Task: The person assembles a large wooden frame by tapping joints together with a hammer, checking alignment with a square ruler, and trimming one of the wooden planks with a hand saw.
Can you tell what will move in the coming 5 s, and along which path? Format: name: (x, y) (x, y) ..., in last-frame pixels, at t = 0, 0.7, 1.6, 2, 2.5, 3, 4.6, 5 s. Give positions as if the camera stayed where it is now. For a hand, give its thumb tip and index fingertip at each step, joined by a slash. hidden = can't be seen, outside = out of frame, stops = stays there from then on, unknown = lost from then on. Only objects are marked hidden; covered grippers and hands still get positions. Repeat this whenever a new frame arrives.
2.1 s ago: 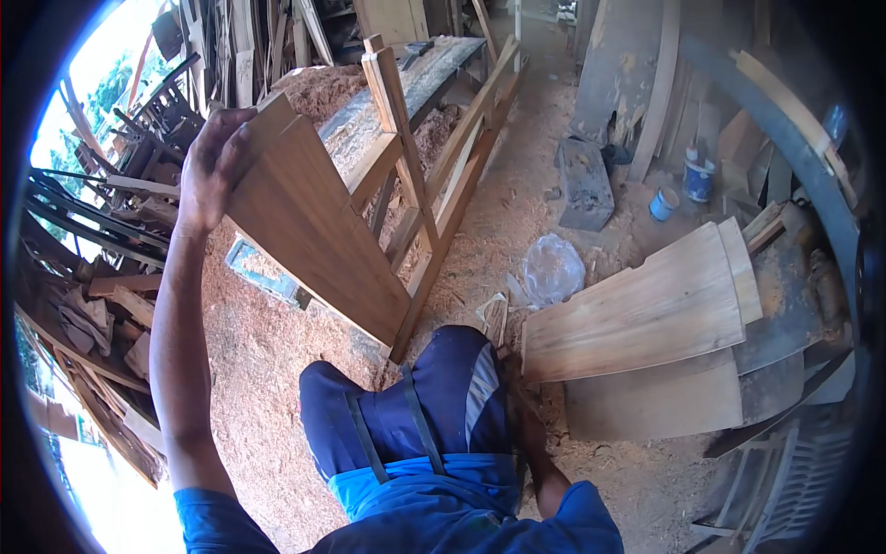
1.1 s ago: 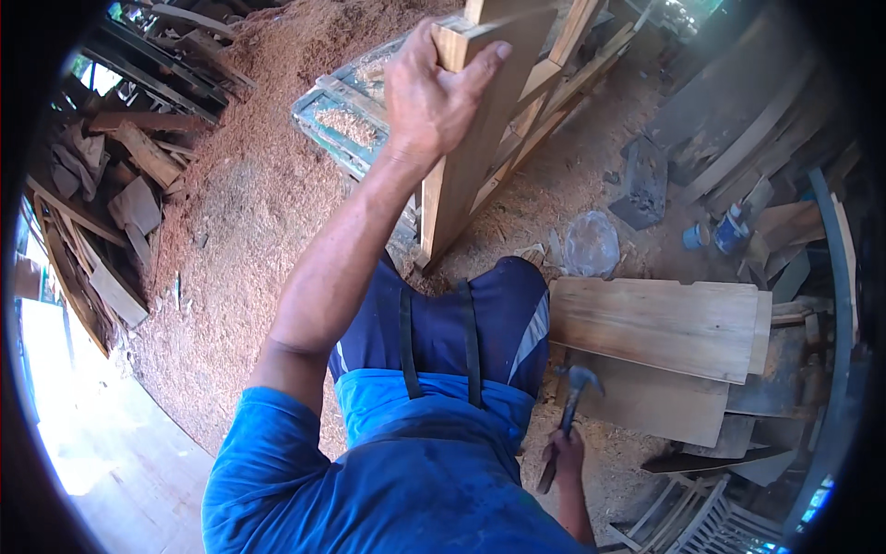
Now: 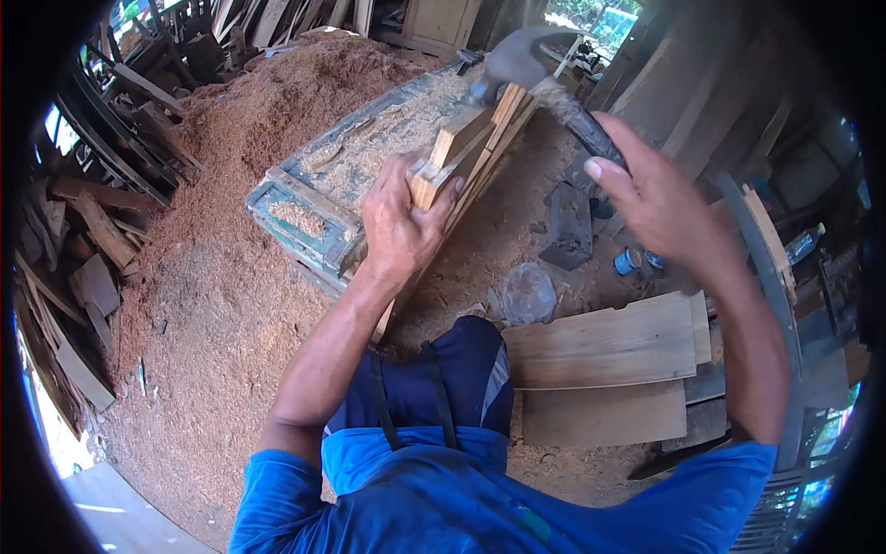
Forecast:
claw hammer with dark handle: (561, 102) hidden (545, 378) (490, 493) (492, 485) (488, 487) hidden hidden
large wooden frame with wide end panel: (457, 194) (450, 192) (438, 203) stops
left hand: (457, 180)/(428, 152) (453, 188)/(422, 163) (436, 177)/(409, 159) (386, 152)/(330, 113) (368, 127)/(339, 83) (425, 145)/(410, 84) (371, 179)/(374, 117) (356, 169)/(348, 163)
right hand: (646, 113)/(635, 81) (633, 99)/(617, 88) (528, 397)/(536, 391) (479, 497)/(485, 498) (478, 493)/(484, 493) (476, 499)/(489, 496) (493, 431)/(497, 414) (553, 445)/(537, 430)

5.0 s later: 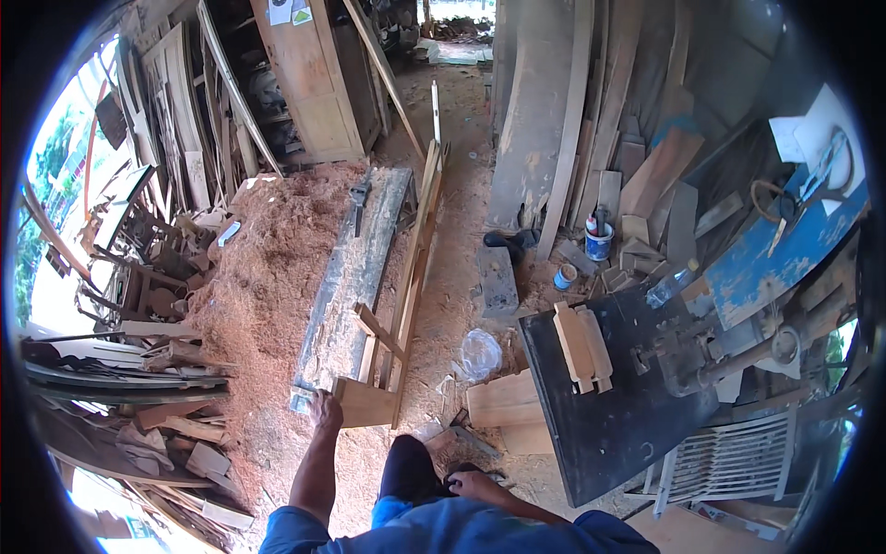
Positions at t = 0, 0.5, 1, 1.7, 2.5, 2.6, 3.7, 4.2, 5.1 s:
left hand: (334, 403)/(330, 396) (347, 415)/(337, 388) (355, 385)/(341, 378) (390, 346)/(393, 365) (379, 370)/(369, 363) (379, 369)/(368, 363) (366, 362)/(357, 361) (408, 388)/(411, 393) (496, 484)/(497, 495)
right hand: (449, 488)/(449, 480) (436, 357)/(435, 349) (426, 271)/(420, 268) (436, 217)/(429, 221) (424, 242)/(412, 246) (424, 242)/(412, 246) (388, 329)/(373, 335) (392, 275)/(382, 277) (341, 213)/(335, 210)

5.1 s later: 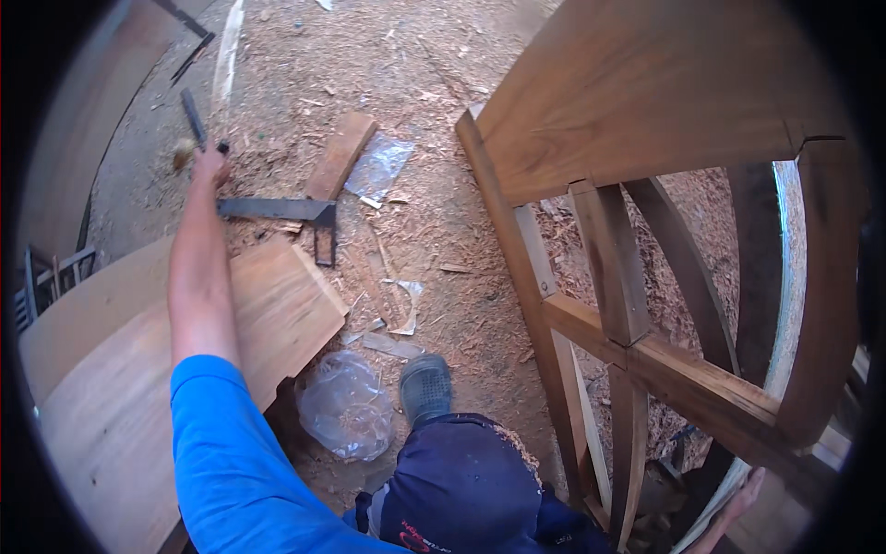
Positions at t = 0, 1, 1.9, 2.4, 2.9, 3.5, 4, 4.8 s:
claw hammer with dark handle: (198, 127) (176, 77) (686, 539) (706, 501) (715, 509) (732, 489) (728, 475) (735, 477)
large wooden frame with wide end panel: (623, 353) (623, 353) (655, 303) (656, 325) (673, 323) (656, 327) (660, 354) (669, 406)
left hand: (219, 157)/(210, 139) (129, 50)/(148, 61) (803, 104)/(748, 106) (808, 137)/(778, 115) (815, 142)/(793, 132) (815, 118)/(762, 106) (839, 298)/(801, 258) unknown
right hand: (756, 469)/(759, 461) (625, 535)/(686, 531) (701, 545)/(703, 532) (729, 506)/(711, 496) (730, 510)/(717, 504) (724, 504)/(724, 492) (721, 485)/(732, 480) (728, 488)/(735, 483)

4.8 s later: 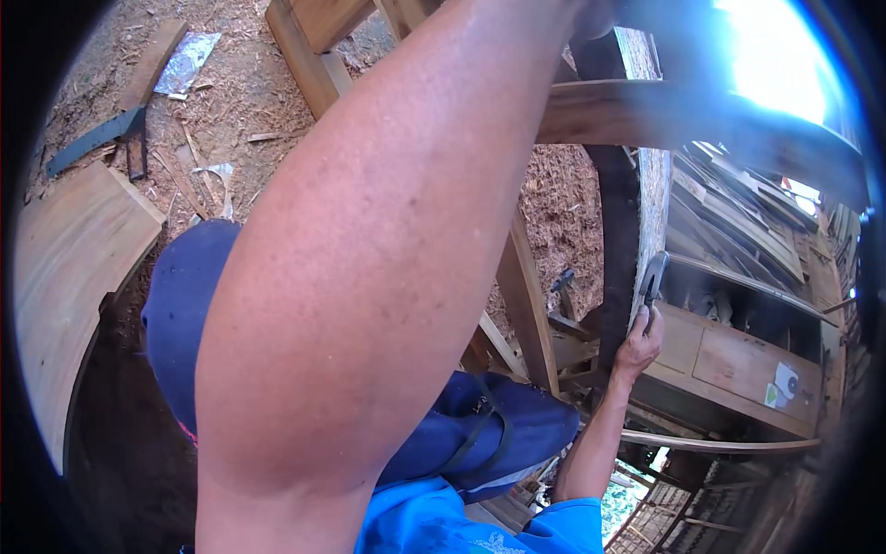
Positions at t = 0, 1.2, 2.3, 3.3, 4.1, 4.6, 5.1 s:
claw hammer with dark handle: (649, 298) (646, 297) (426, 267) (496, 160) (806, 377) (851, 316) (838, 300)
large wooden frame with wide end panel: (533, 166) (590, 146) (542, 140) (547, 112) (557, 134) (548, 115) (559, 123)
right hand: (647, 310)/(652, 307) (643, 313)/(649, 312) (458, 224)/(393, 220) (539, 126)/(500, 113) (848, 338)/(847, 319) unknown

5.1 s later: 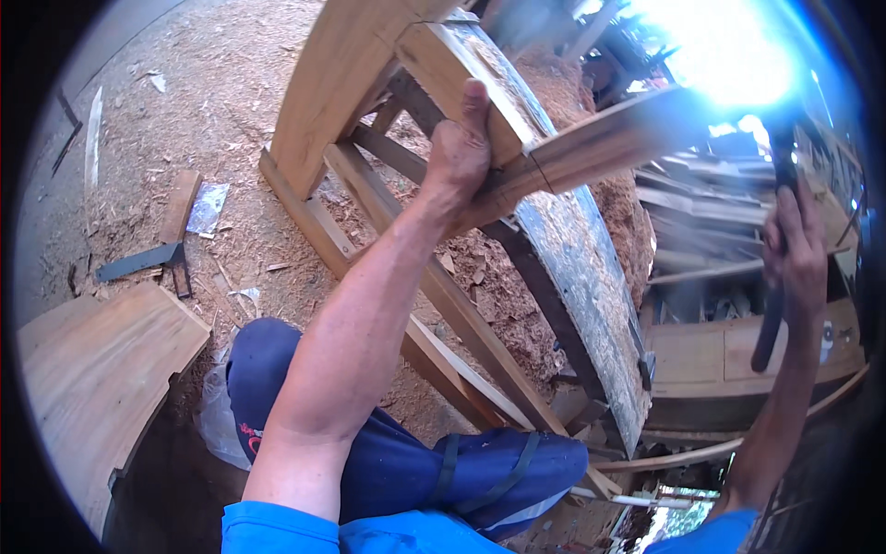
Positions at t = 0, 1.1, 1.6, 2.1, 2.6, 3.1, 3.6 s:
claw hammer with dark handle: (782, 229) (666, 368) (574, 355) (534, 307) (533, 301) (526, 313) (605, 305)
large wooden frame with wide end panel: (464, 215) (455, 218) (424, 231) (474, 218) (467, 212) (465, 219) (474, 215)
left hand: (477, 84)/(500, 124) (497, 66)/(523, 106) (487, 51)/(490, 69) (476, 51)/(478, 64) (480, 52)/(477, 58) (488, 42)/(472, 58) (438, 40)/(463, 75)
right hand: (814, 193)/(798, 196) (689, 335)/(675, 322) (617, 317)/(600, 301) (581, 293)/(566, 281) (556, 276)/(545, 272) (558, 280)/(548, 281) (605, 317)/(617, 306)

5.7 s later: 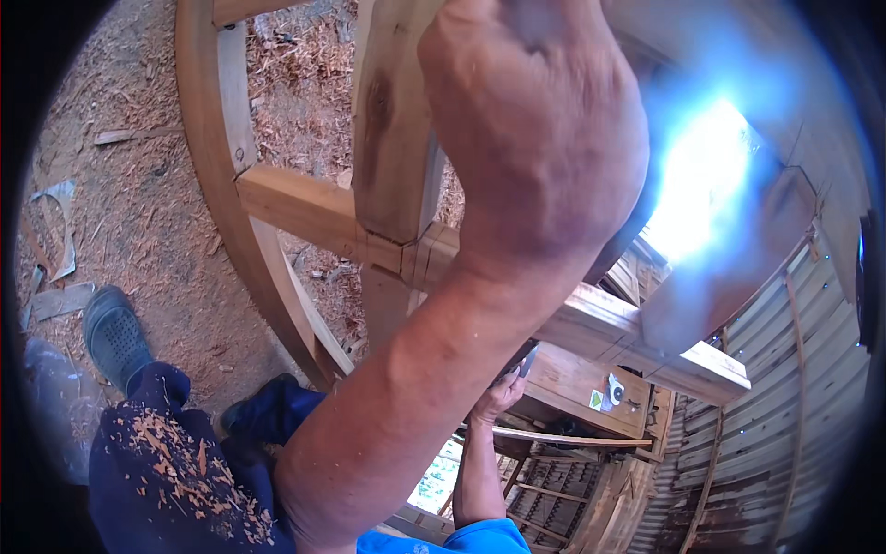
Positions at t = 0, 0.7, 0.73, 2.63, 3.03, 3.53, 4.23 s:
claw hammer with dark handle: (525, 363) hidden hidden (497, 343) (488, 351) (488, 351) (498, 341)
left hand: outside/(650, 31) (660, 53)/(635, 53) (662, 54)/(635, 53) (639, 407)/(620, 389) (595, 301)/(560, 270) (632, 288)/(616, 254) (599, 315)/(673, 238)
right hand: (515, 368)/(511, 357) (513, 383)/(507, 371) (511, 380)/(508, 368) (492, 375)/(510, 366) (451, 431)/(462, 426) (443, 444)/(450, 436) (499, 391)/(524, 379)

